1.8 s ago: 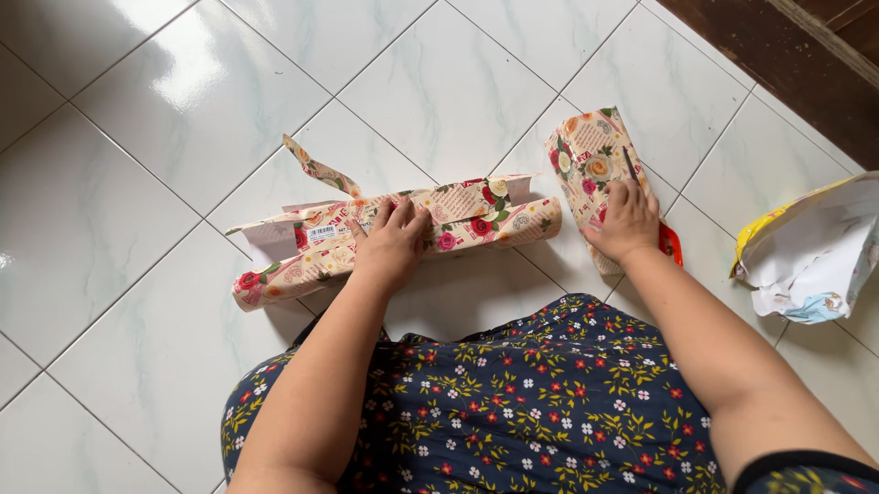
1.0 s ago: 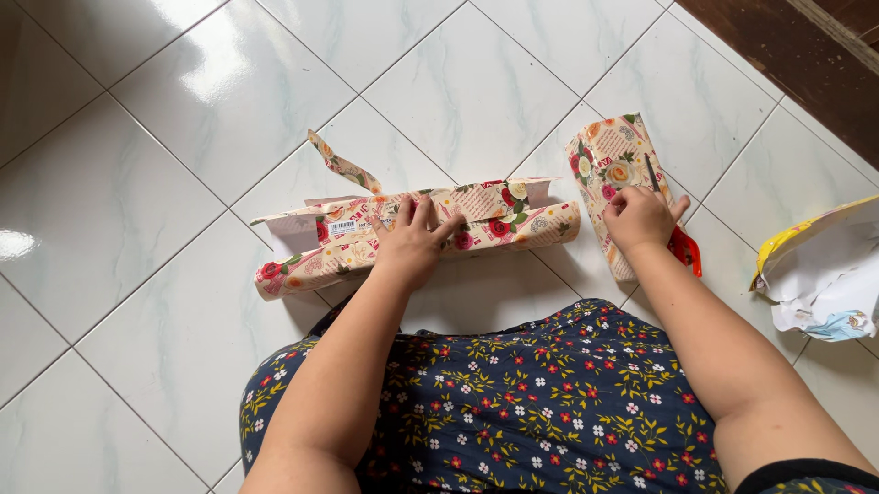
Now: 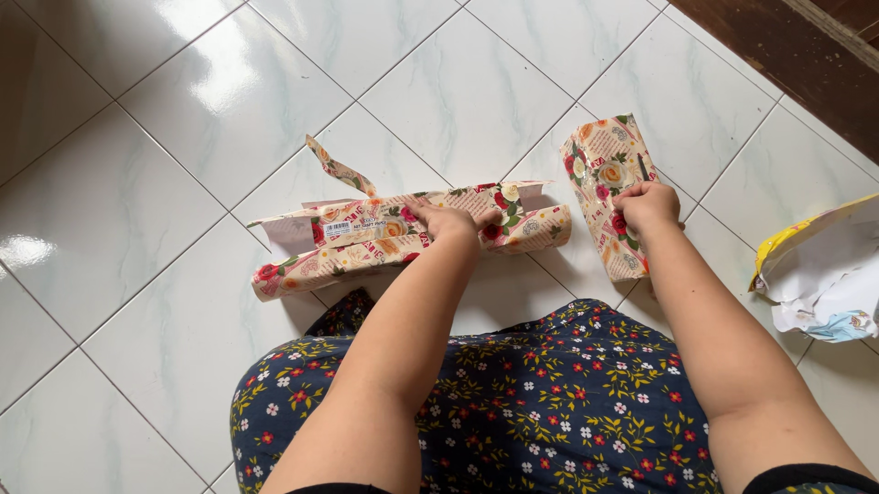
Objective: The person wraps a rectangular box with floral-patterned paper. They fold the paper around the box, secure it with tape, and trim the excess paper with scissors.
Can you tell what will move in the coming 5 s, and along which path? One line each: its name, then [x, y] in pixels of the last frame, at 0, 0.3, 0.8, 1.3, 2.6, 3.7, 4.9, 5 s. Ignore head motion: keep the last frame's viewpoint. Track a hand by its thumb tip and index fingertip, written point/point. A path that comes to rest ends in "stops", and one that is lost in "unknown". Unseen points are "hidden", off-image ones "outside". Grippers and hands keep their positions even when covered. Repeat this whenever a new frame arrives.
piece of clear tape: [614, 200] [614, 198] [542, 202] [519, 197] [517, 199] hidden hidden hidden
left hand: [501, 216]/[446, 212] [503, 215]/[447, 215] [506, 214]/[447, 218] [500, 212]/[448, 218] [491, 212]/[462, 205] [474, 244]/[492, 204] [492, 216]/[468, 205] [491, 219]/[471, 205]
right hand: [615, 202]/[619, 203] [619, 203]/[621, 201] [544, 208]/[545, 206] [526, 195]/[529, 197] [525, 197]/[523, 200] [517, 204]/[513, 198] [509, 236]/[507, 213] [502, 250]/[505, 211]

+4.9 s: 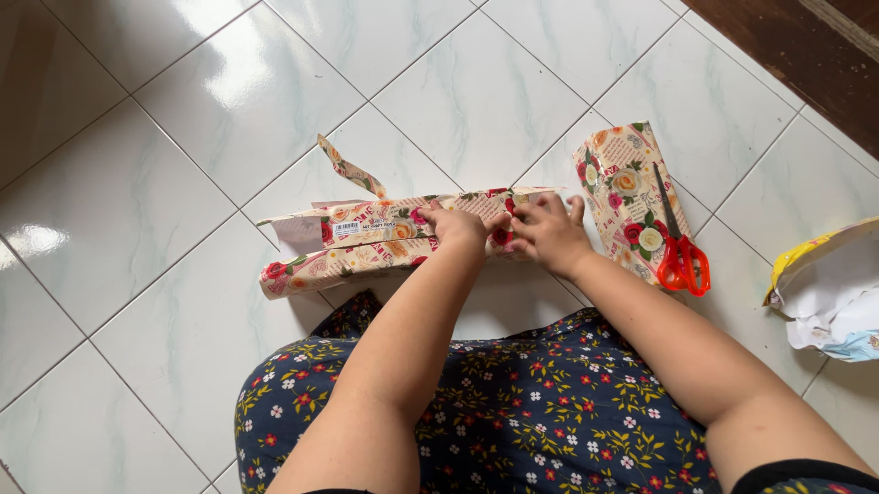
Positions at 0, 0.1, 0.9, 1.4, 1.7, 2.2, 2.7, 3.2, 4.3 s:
left hand: [499, 229]/[475, 217] [498, 232]/[479, 218] [494, 242]/[476, 221] [454, 241]/[472, 189] [445, 239]/[447, 212] [423, 252]/[429, 236] [413, 247]/[422, 236] [415, 246]/[425, 241] [411, 247]/[426, 243]
right hand: [516, 249]/[514, 226] [508, 262]/[512, 225] [490, 269]/[506, 221] [468, 259]/[482, 211] [449, 264]/[446, 233] [448, 254]/[443, 224] [441, 257]/[434, 229] [614, 217]/[642, 195] [616, 202]/[620, 210]

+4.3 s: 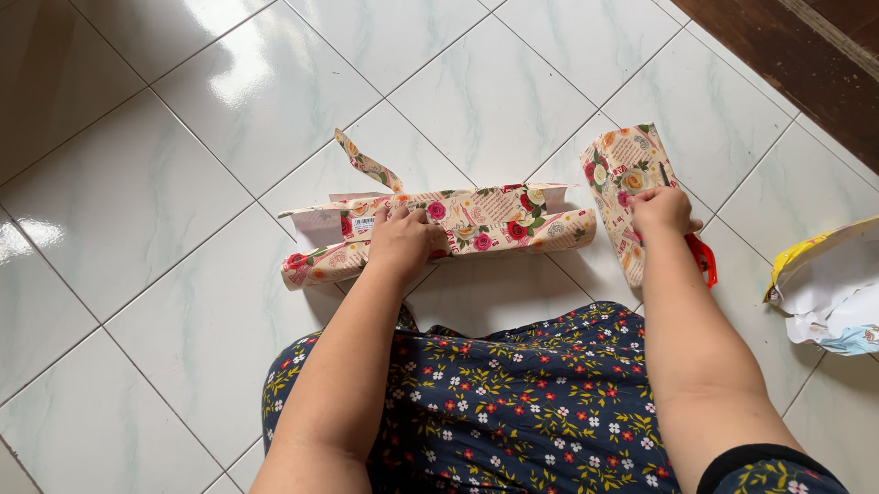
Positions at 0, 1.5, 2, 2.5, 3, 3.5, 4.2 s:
box in floral wrapping paper: [437, 228] [439, 219] [440, 218] [440, 217] [442, 217] [445, 196] [458, 194]
piece of clear tape: [629, 200] [457, 212] [456, 221] hidden hidden hidden hidden
left hand: [424, 242]/[440, 238] [433, 236]/[439, 230] [431, 236]/[439, 229] [435, 240]/[440, 227] [417, 213]/[420, 195] [380, 215]/[361, 225] [385, 232]/[375, 231]
right hand: [631, 200]/[634, 208] [459, 206]/[465, 207] [455, 225]/[459, 222] [444, 262]/[457, 205] [470, 243]/[461, 225] [480, 216]/[466, 200] [412, 250]/[402, 223]

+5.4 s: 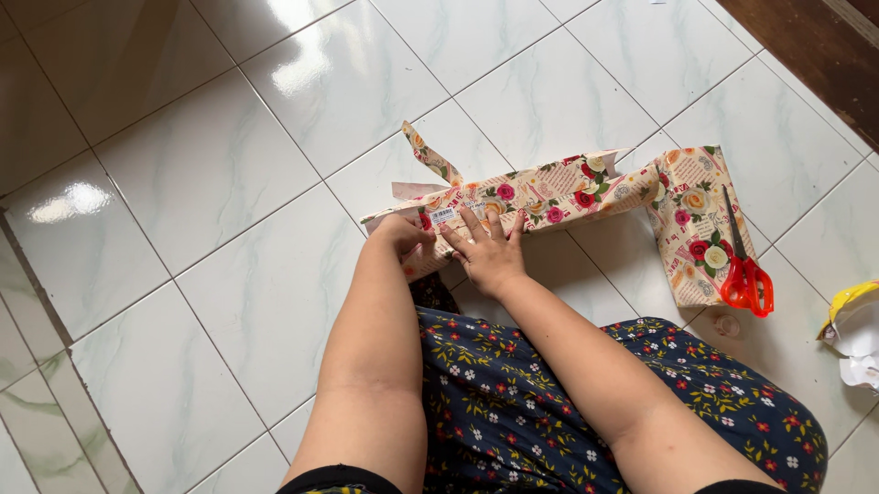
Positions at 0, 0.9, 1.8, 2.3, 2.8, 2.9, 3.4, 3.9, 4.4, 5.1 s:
piece of clear tape: hidden hidden hidden [691, 213] [687, 184] [610, 176] [434, 225] [434, 220] hidden hidden
right hand: [456, 255]/[441, 228] [669, 243]/[703, 216] [683, 213]/[685, 220] [693, 214]/[695, 216] [694, 179]/[698, 177] [619, 183]/[620, 170] [435, 227]/[438, 224] [436, 219]/[436, 217] [435, 235]/[432, 231] [431, 263]/[433, 214]

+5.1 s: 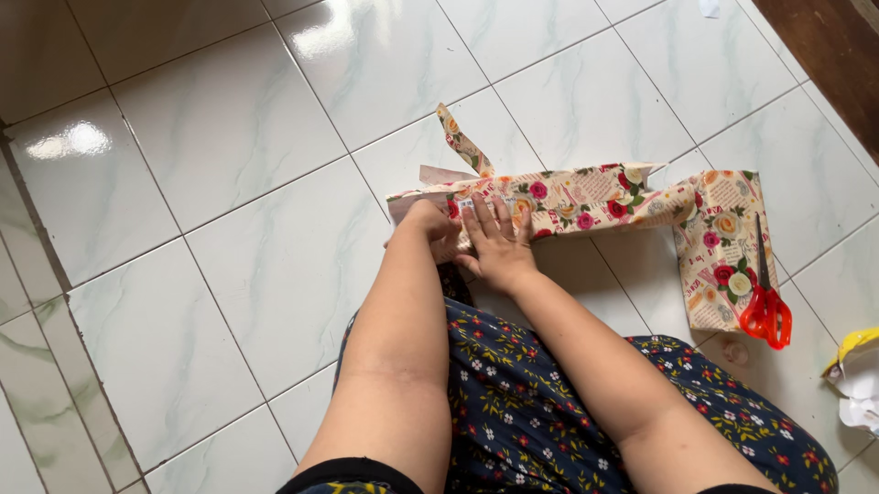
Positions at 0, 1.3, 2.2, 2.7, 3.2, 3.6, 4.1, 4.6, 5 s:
box in floral wrapping paper: [541, 204] [512, 242] [513, 241] [514, 238] [521, 238] stops
piece of clear tape: hidden hidden hidden hidden hidden [723, 235] [731, 237] [642, 226] [620, 219]
left hand: [458, 229]/[449, 227] [545, 266]/[563, 240] [578, 268]/[590, 231] [582, 271]/[597, 233] [601, 278]/[613, 232] [605, 279]/[615, 227] [606, 282]/[614, 227] [613, 284]/[614, 230] [615, 278]/[618, 226]
right hand: [458, 261]/[467, 211] [575, 308]/[582, 241] [696, 240]/[715, 219] [702, 253]/[727, 231] [719, 236]/[721, 240] [721, 240]/[725, 245] [734, 240]/[736, 242] [649, 222]/[646, 220] [627, 213]/[627, 218]

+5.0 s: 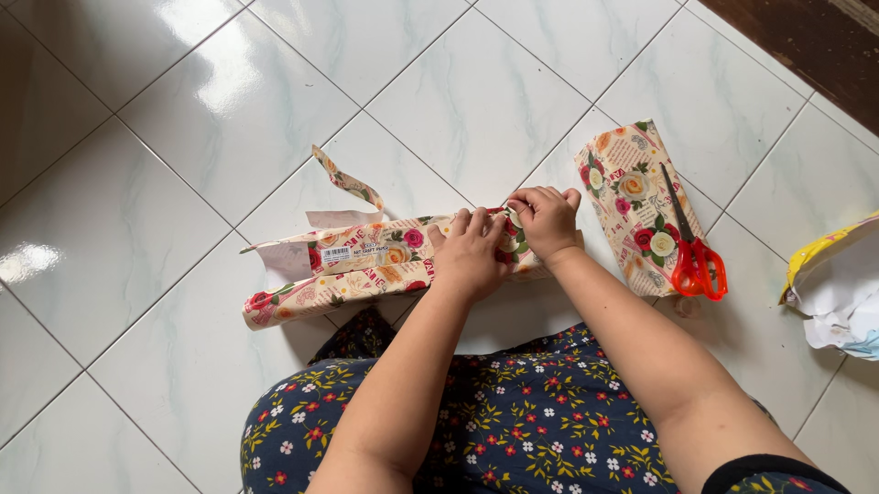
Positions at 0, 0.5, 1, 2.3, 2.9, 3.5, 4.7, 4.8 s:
piece of clear tape: hidden hidden hidden hidden hidden [611, 206] [636, 178] [580, 171]
left hand: [510, 268]/[499, 216] [510, 268]/[498, 220] [505, 269]/[492, 220] [481, 265]/[475, 231] [477, 264]/[474, 231] [474, 264]/[472, 231] [413, 233]/[404, 232] [412, 234]/[404, 233]
right hand: [510, 199]/[512, 203] [505, 213]/[509, 215] [498, 244]/[497, 215] [607, 203]/[628, 177] [607, 224]/[624, 189] [609, 207]/[612, 208] [631, 175]/[637, 173] [589, 173]/[592, 168]

